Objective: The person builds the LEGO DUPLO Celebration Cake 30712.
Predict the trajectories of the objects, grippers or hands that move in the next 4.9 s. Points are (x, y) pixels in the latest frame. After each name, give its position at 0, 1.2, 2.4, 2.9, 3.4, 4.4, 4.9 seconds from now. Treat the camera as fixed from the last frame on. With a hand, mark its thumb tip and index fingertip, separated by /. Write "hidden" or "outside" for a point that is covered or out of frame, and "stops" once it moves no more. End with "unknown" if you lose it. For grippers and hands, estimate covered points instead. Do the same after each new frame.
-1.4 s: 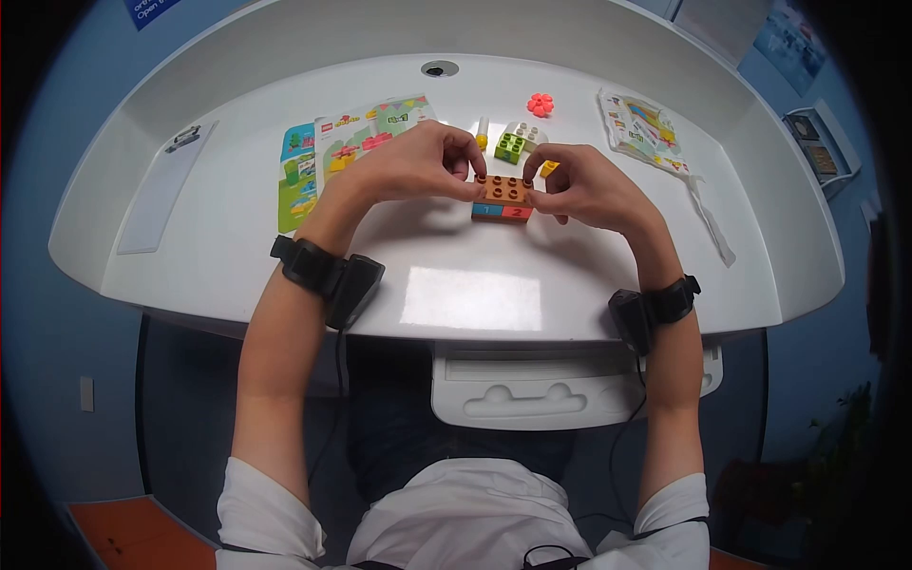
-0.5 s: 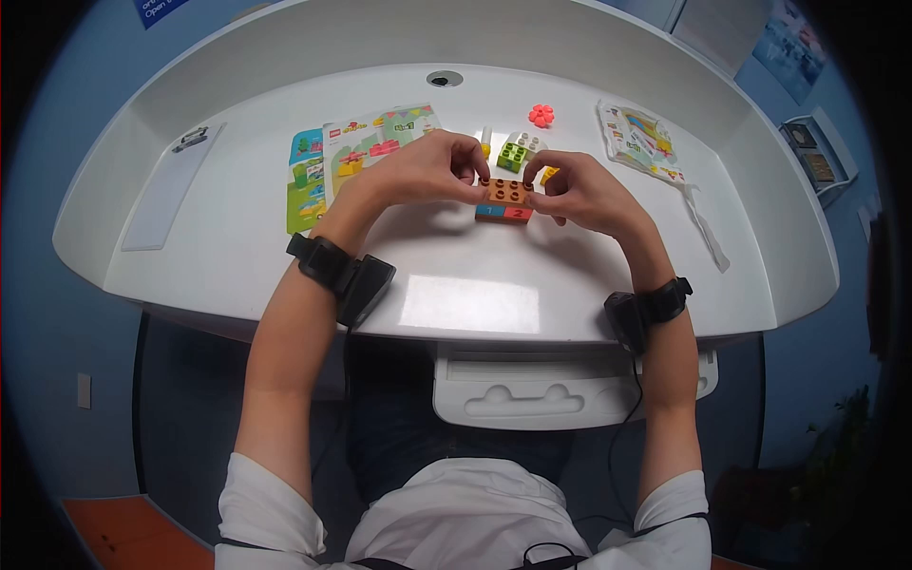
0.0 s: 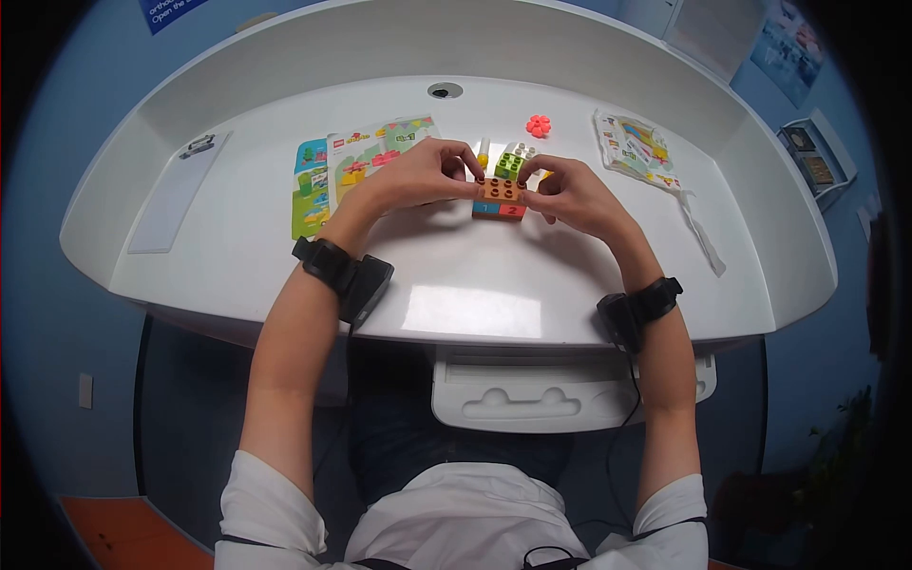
white curved DUPLO brick: (524, 152) (524, 152) (536, 144) (498, 138) (498, 160) (496, 180) (497, 180)
left hand: (483, 191)/(476, 178) (450, 155)/(446, 157) (449, 144)/(443, 148) (475, 141)/(469, 131) (480, 171)/(476, 156) (474, 191)/(472, 176) (475, 192)/(473, 176)
right hand: (519, 194)/(524, 186) (531, 163)/(545, 155) (546, 154)/(560, 148) (520, 159)/(526, 144) (527, 174)/(527, 158) (524, 199)/(519, 171) (525, 203)/(524, 178)

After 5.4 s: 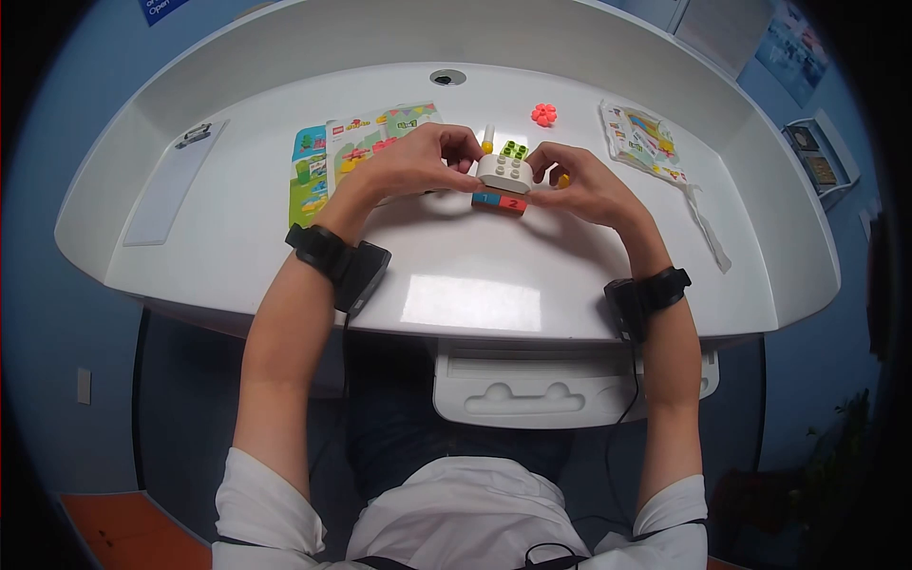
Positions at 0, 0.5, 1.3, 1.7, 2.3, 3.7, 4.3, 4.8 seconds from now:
yellow 2x2 DUPLO brick: (563, 180) (563, 180) hidden hidden hidden (568, 176) (527, 139) (505, 164)
left hand: (480, 184)/(480, 167) (480, 185)/(478, 168) (486, 184)/(482, 162) (493, 175)/(489, 159) (490, 178)/(483, 160) (457, 123)/(455, 118) (485, 191)/(489, 163) (487, 191)/(481, 169)
right hand: (531, 194)/(532, 174) (531, 196)/(530, 175) (518, 194)/(519, 170) (516, 185)/(517, 168) (515, 184)/(513, 161) (563, 186)/(569, 164) (531, 152)/(540, 139) (520, 221)/(511, 154)

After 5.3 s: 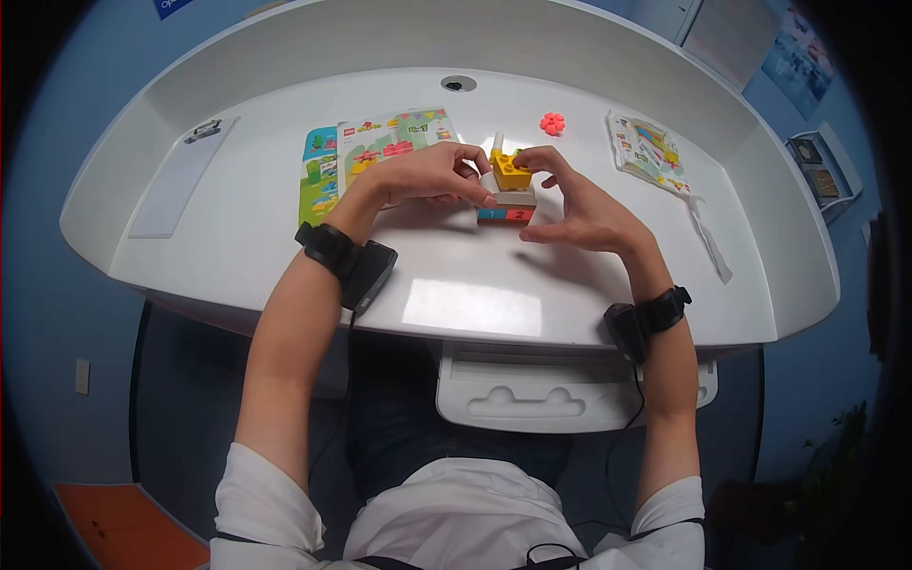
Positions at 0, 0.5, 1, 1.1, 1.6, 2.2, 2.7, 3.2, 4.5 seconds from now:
white toy candle with yellow flame: (497, 147) (497, 147) (497, 147) (497, 147) (497, 147) (497, 147) (497, 147) (493, 150) (520, 135)
left hand: (493, 202)/(484, 177) (493, 200)/(482, 176) (504, 150)/(505, 150) (512, 177)/(513, 158) (507, 176)/(511, 159) (472, 132)/(477, 130) (469, 167)/(491, 153) (478, 167)/(482, 155) (496, 127)/(503, 112)
right hand: (527, 231)/(519, 157) (520, 233)/(523, 162) (514, 225)/(523, 166) (514, 223)/(523, 166) (514, 218)/(520, 170) (528, 182)/(520, 126) (531, 186)/(524, 139) (531, 182)/(531, 140) (534, 157)/(532, 148)

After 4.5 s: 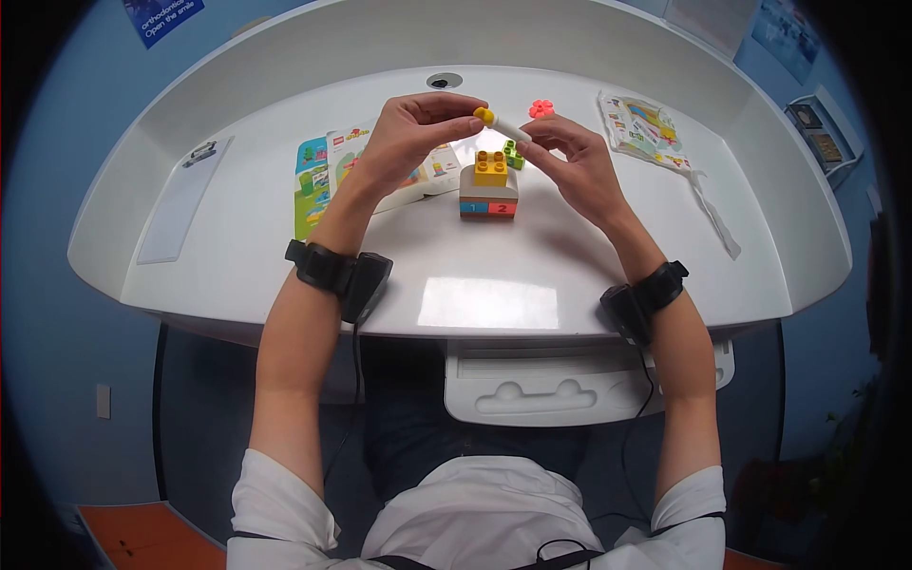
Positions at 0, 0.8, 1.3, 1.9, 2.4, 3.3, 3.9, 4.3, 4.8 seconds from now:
brown 2x4 DUPLO brick: (487, 199) (487, 199) (487, 199) (487, 199) (485, 200) (464, 140) stops
blue brick with number 1: (475, 208) (475, 208) (475, 208) (475, 208) (473, 208) (453, 150) hidden hidden hidden
red brick with number 2: (502, 208) (502, 208) (502, 208) (502, 208) (499, 210) (475, 146) stops
white curved DUPLO brick: (489, 188) (489, 188) (489, 188) (489, 188) (487, 191) (461, 129) stops
yellow 2x2 DUPLO brick: (490, 168) (490, 168) (490, 168) (490, 168) (489, 169) (461, 113) stops
white toy candle with yellow flame: (502, 125) (492, 135) (492, 134) (491, 134) (492, 136) (460, 84) stops
lime green 2x2 DUPLO brick: (513, 154) (513, 154) (513, 154) (513, 154) (513, 154) (508, 167) (506, 168) (499, 181) (502, 182)
coral pink flower piece: (542, 108) (542, 108) (542, 108) (542, 108) (542, 108) (542, 108) (542, 108) (543, 114) (556, 163)
left hand: (475, 120)/(482, 104) (489, 126)/(492, 105) (489, 130)/(492, 109) (488, 147)/(490, 132) (491, 180)/(489, 152) (462, 133)/(449, 95) (495, 180)/(503, 150) (496, 184)/(501, 169) (494, 190)/(497, 170)
right hand: (517, 145)/(516, 136) (496, 157)/(489, 151) (497, 157)/(489, 152) (500, 156)/(491, 137) (530, 145)/(522, 131) (526, 163)/(516, 159) (552, 138)/(563, 104) (536, 127)/(546, 101) (550, 169)/(551, 153)

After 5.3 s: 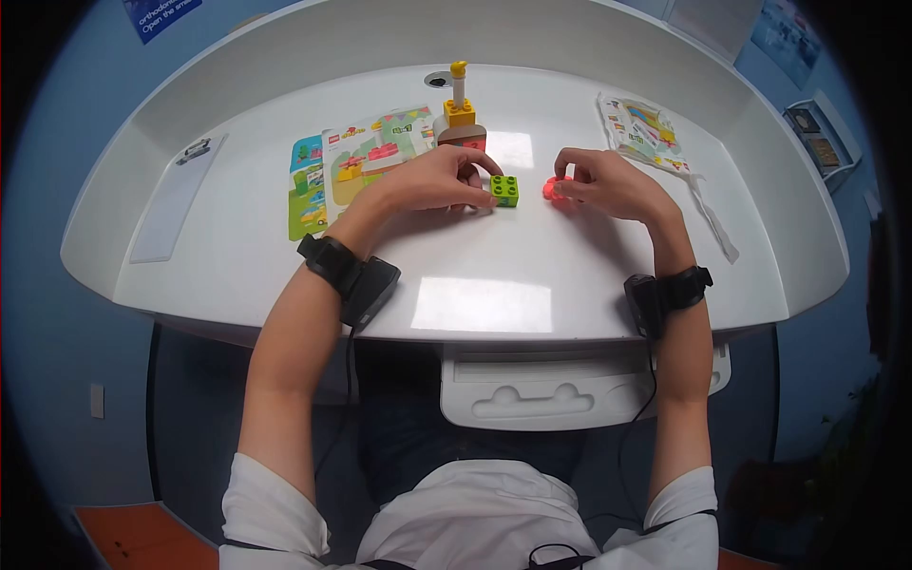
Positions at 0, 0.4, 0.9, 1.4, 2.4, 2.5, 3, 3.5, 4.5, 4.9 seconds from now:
lime green 2x2 DUPLO brick: (503, 191) (505, 190) (506, 190) (509, 196) (505, 199) (505, 199) (505, 199) (505, 199) (506, 199) (518, 171)
coral pink flower piece: (556, 190) (561, 190) (533, 181) (510, 178) (507, 179) (507, 179) (508, 180) (508, 179) (510, 183) (522, 155)
left hand: (497, 202)/(496, 178) (497, 200)/(497, 176) (496, 201)/(499, 177) (500, 206)/(496, 174) (509, 169)/(499, 182) (504, 170)/(499, 177) (503, 170)/(506, 161) (502, 171)/(498, 164) (499, 166)/(501, 168) (496, 169)/(490, 172)
right hand: (561, 186)/(569, 180) (562, 178)/(577, 182) (535, 169)/(539, 180) (515, 169)/(524, 171) (513, 175)/(515, 170) (512, 176)/(516, 171) (511, 186)/(516, 172) (513, 180)/(511, 167) (518, 194)/(508, 169) (529, 173)/(525, 148)

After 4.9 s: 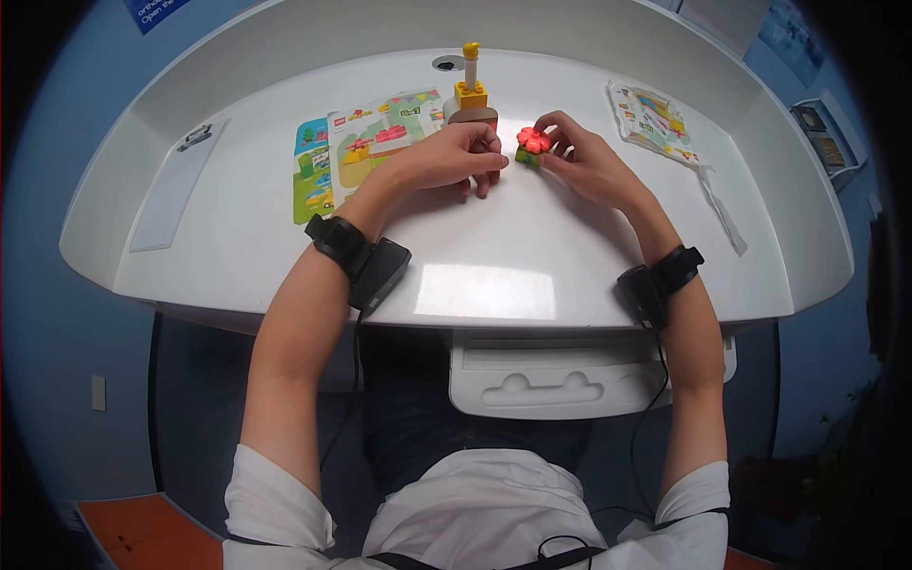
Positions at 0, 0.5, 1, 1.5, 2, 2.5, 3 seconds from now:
left hand: (508, 152)/(501, 156) (510, 155)/(500, 157) (426, 92)/(426, 105) (429, 97)/(429, 106) (425, 93)/(427, 100) stops
right hand: (541, 157)/(537, 133) (548, 142)/(548, 114) (575, 133)/(574, 135) unknown

